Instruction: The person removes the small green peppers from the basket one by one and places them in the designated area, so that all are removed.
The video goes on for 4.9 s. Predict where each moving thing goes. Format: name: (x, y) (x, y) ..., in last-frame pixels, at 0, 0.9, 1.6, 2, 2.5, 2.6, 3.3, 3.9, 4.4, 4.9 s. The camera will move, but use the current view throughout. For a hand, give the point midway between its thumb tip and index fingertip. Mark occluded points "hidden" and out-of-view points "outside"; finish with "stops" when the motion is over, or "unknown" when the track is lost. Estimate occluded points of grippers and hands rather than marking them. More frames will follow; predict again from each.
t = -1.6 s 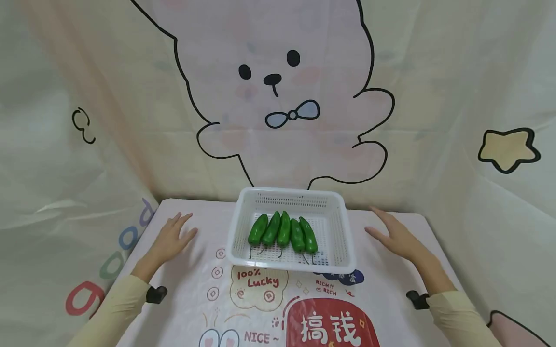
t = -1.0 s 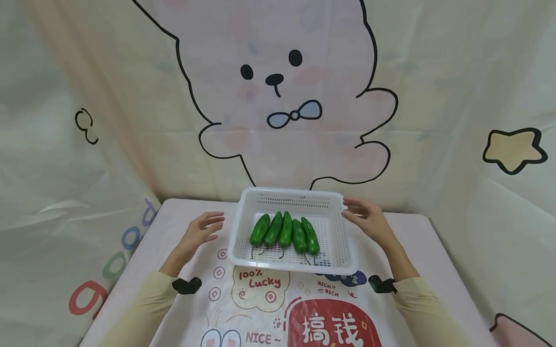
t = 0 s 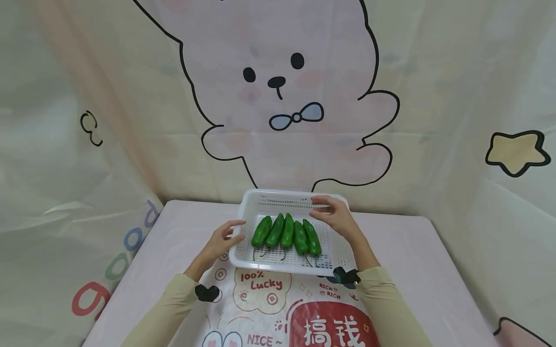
small green pepper: (312, 238) (312, 238) (312, 238) (312, 239) (311, 238) (311, 238) (311, 230) (307, 215) (305, 209) (319, 217)
right hand: (316, 208) (312, 213) (309, 221) (308, 224) (309, 226) (309, 226) (312, 217) (312, 201) (311, 196) (322, 201)

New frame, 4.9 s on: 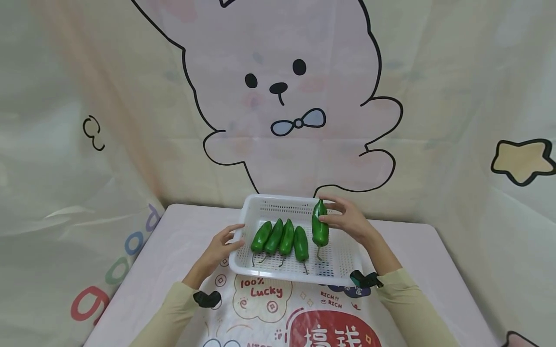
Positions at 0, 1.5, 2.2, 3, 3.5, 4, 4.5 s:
small green pepper: (320, 225) (367, 229) (374, 237) (362, 241) stops
right hand: (323, 208) (375, 214) (379, 222) (366, 229) (365, 228) (365, 229) (376, 229)

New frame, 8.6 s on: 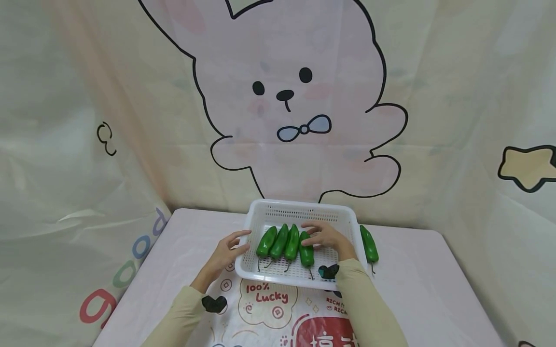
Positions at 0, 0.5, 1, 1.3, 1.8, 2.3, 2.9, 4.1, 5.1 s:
small green pepper: (306, 250) (307, 250) (307, 248) (306, 246) (305, 240) (304, 234) (301, 225) (319, 220) (334, 249)
right hand: (306, 236) (305, 240) (305, 238) (306, 236) (307, 230) (307, 223) (307, 215) (325, 210) (327, 221)

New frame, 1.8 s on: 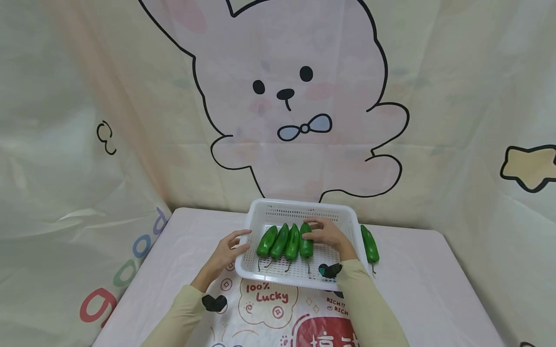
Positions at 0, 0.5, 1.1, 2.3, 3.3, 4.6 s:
small green pepper: (306, 240) (304, 234) (302, 225) (319, 220) (334, 249) (326, 250)
right hand: (307, 230) (307, 222) (307, 214) (325, 209) (328, 221) (319, 233)

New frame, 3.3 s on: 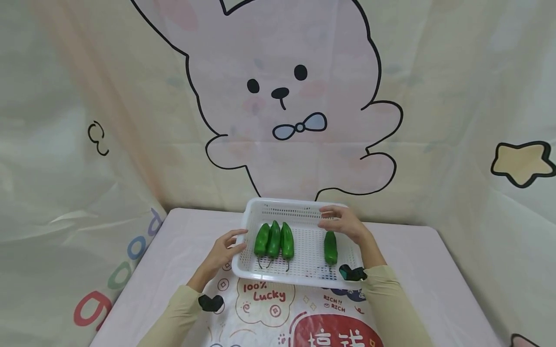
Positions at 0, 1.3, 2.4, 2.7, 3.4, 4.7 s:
small green pepper: (330, 247) (322, 247) (315, 246) (310, 242) (305, 234) (323, 228)
right hand: (324, 219) (315, 231) (313, 232) (311, 225) (308, 216) (325, 210)

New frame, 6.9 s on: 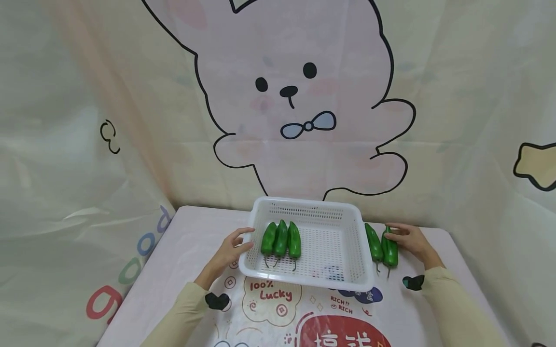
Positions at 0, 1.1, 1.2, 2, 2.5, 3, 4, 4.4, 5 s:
right hand: (391, 231) (402, 227) (401, 228) (368, 219) (337, 213) (318, 210) (305, 221) (300, 226) (297, 228)

